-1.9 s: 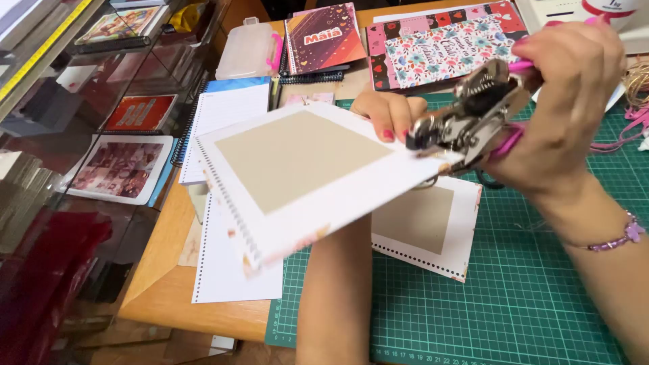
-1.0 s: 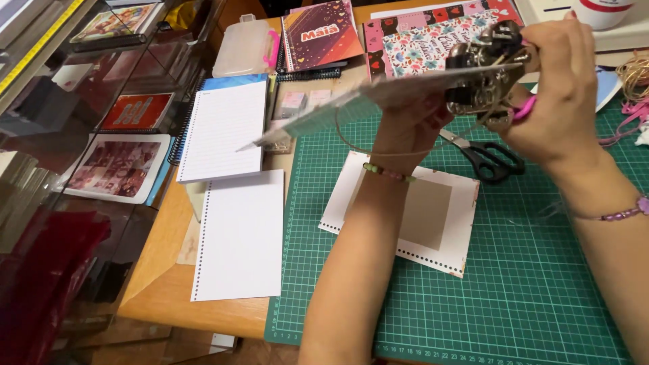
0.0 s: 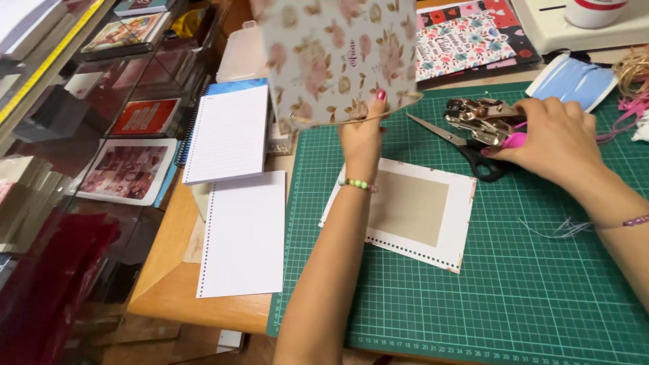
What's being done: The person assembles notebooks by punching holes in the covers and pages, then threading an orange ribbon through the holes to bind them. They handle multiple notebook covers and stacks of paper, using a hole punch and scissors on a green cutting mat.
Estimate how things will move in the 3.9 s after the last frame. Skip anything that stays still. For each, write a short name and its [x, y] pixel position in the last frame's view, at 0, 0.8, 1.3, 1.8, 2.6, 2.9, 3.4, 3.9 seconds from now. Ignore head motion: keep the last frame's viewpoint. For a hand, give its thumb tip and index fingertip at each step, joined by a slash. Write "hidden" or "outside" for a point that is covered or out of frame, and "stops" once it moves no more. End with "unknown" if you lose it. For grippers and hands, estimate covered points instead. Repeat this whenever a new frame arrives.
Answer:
floral back cover with gold elastic: [340, 51] [435, 79] [359, 42] [369, 105] [403, 141] [409, 161] [379, 153] [352, 120]
pink-handled hole punch pliers: [497, 124] [497, 121] [498, 119] [500, 125] [537, 112] [523, 109] [498, 122] [500, 122]
left hand: [383, 96]/[379, 96] [344, 58]/[358, 39] [357, 81]/[358, 80] [361, 138]/[358, 125] [367, 159]/[371, 153] [369, 153]/[379, 159] [342, 147]/[348, 152] [310, 135]/[318, 135]
right hand: [479, 153]/[518, 106] [504, 143]/[510, 109] [483, 149]/[514, 111] [481, 153]/[519, 112] [525, 139]/[523, 104] [520, 137]/[509, 107] [488, 147]/[519, 107] [486, 140]/[524, 119]

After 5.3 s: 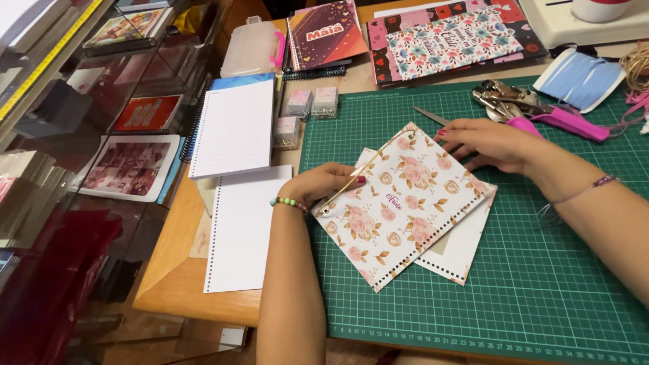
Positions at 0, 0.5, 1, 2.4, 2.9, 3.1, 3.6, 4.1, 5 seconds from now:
floral back cover with gold elastic: [402, 205] [419, 175] [422, 189] [456, 143] hidden hidden hidden hidden hidden
floral Berenice front cover: [451, 248] [451, 248] [451, 248] [458, 154] [405, 115] [408, 124] [421, 135] [412, 133] [353, 93]
left hand: [364, 182]/[368, 192] [338, 132]/[362, 145] [361, 151]/[361, 137] [398, 158]/[418, 154] [376, 117]/[325, 76] [379, 126]/[364, 103] [397, 145]/[393, 122] [394, 141]/[388, 126] [337, 109]/[317, 93]
right hand: [443, 136]/[436, 141] [460, 151]/[450, 136] [493, 186]/[489, 165] [519, 105]/[494, 109] [427, 110]/[432, 86] [443, 99]/[437, 77] [457, 122]/[438, 105] [515, 59]/[508, 69] [460, 89]/[483, 41]

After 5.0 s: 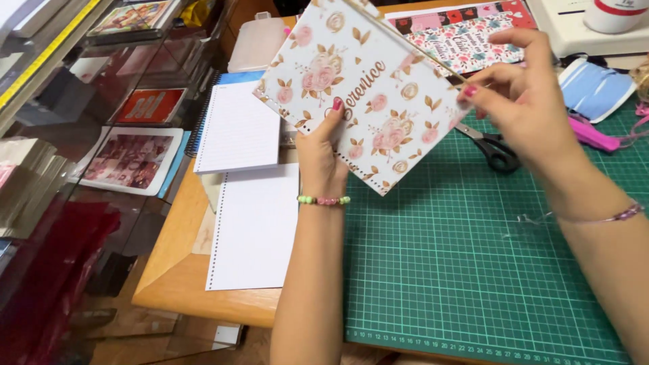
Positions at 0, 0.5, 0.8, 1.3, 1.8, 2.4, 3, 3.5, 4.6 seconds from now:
floral Berenice front cover: [362, 91] [358, 90] [358, 87] [442, 91] [426, 114] [415, 137] [429, 146] [440, 153] [437, 195]
left hand: [343, 107]/[323, 91] [335, 106]/[322, 94] [336, 111]/[334, 100] [352, 112]/[346, 91] [352, 114]/[329, 93] [347, 124]/[334, 110] [362, 129]/[357, 122] [372, 128]/[372, 126] [388, 145]/[389, 137]
right hand: [468, 91]/[492, 45] [458, 103]/[472, 45] [461, 96]/[458, 77] [526, 58]/[529, 53] [496, 72]/[509, 46] [463, 109]/[461, 99] [466, 109]/[478, 81] [481, 98]/[479, 98] [407, 114]/[393, 105]

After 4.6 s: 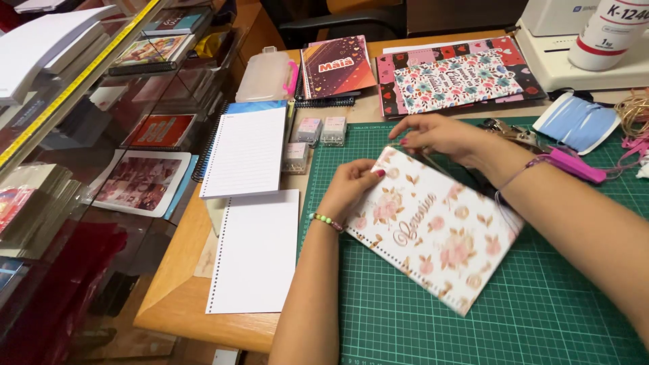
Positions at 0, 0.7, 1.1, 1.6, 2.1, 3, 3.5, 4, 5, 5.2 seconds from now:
floral Berenice front cover: [431, 225] [432, 185] [456, 62] [457, 83] [461, 84] [463, 77] stops
purple Maia front cover: [337, 66] [337, 66] [337, 66] [337, 66] [337, 66] [324, 54] [326, 55] [337, 50] [469, 133] [470, 139]
left hand: [385, 174]/[387, 167] [316, 144]/[319, 140] [338, 151]/[346, 151] [356, 157]/[365, 158] [366, 167]/[371, 167] [372, 166]/[373, 170] [368, 163]/[371, 166] [354, 150]/[366, 150] [408, 168]/[405, 158] [411, 166]/[402, 159]
right hand: [403, 146]/[391, 136] [427, 125]/[421, 115] [505, 85]/[523, 66] [503, 87]/[521, 78] [409, 88]/[412, 75] [315, 105]/[314, 77] [328, 92]/[313, 79] [342, 105]/[331, 90] [463, 164]/[496, 104] [467, 153]/[485, 113]

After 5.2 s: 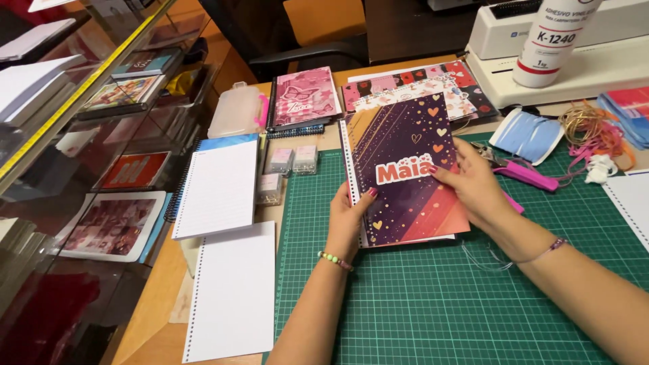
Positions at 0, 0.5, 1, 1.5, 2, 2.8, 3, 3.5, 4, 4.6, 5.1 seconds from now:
purple Maia front cover: [405, 170] [397, 179] [394, 187] [394, 188] [416, 155] [391, 185] [384, 192] [364, 163] [289, 178] [223, 183] [219, 175]
back cover with grey lining and red edge: [421, 239] [409, 246] [398, 252] [341, 177] [355, 188] [344, 199] [335, 211] [345, 232] [304, 267] [319, 274] [320, 271]
stack of punched lined pages: [217, 189] [217, 189] [217, 189] [217, 189] [217, 189] [217, 189] [217, 189] [217, 189] [217, 189] [186, 199] [189, 202]
left hand: [376, 190]/[367, 183] [364, 193]/[360, 182] [368, 195]/[361, 184] [358, 190]/[353, 183] [319, 177]/[320, 176] [350, 194]/[347, 183] [343, 189]/[346, 189] [310, 213]/[314, 201] [271, 249]/[260, 224] [289, 257]/[283, 229] [287, 254]/[281, 228]
right hand: [425, 173]/[438, 134] [431, 176]/[428, 157] [431, 182]/[434, 161] [430, 188]/[429, 170] [455, 159]/[456, 145] [427, 182]/[427, 161] [422, 189]/[419, 169] [403, 154]/[407, 148] [323, 165]/[324, 152] [250, 177]/[265, 162] [249, 161]/[251, 151]

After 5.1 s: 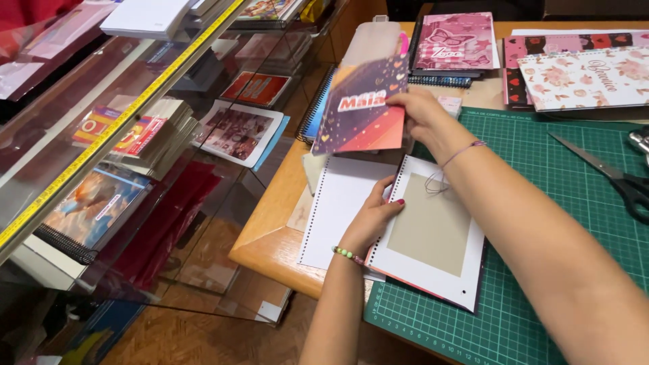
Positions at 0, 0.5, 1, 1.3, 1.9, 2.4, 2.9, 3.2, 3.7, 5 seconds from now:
pink-handled hole punch pliers: [640, 142] [640, 142] [640, 142] [640, 142] [640, 142] [640, 142] [640, 142] [640, 142] [640, 142] outside
purple Maia front cover: [363, 105] [448, 159] [497, 145] [535, 136] [589, 195] [580, 200] [575, 197] [581, 195] [603, 165] [531, 243]
back cover with grey lining and red edge: [431, 231] [449, 235] hidden hidden hidden hidden hidden hidden hidden hidden
stack of punched lined pages: [322, 127] [384, 175] [426, 140] [457, 139] [635, 154] [630, 167] [623, 161] [635, 155] hidden hidden
left hand: [402, 205]/[398, 178] [373, 163]/[400, 170] [445, 154]/[431, 139] [482, 159]/[463, 152] [507, 180]/[492, 154] [524, 184]/[504, 160] [524, 194]/[507, 171] [523, 203]/[511, 184] [503, 182]/[499, 172] [499, 210]/[496, 192]
right hand: [383, 101]/[386, 91] [477, 153]/[469, 139] [547, 166]/[546, 117] [597, 163]/[592, 139] outside [635, 208]/[648, 171] [616, 219]/[629, 180] [617, 211]/[646, 171] outside outside

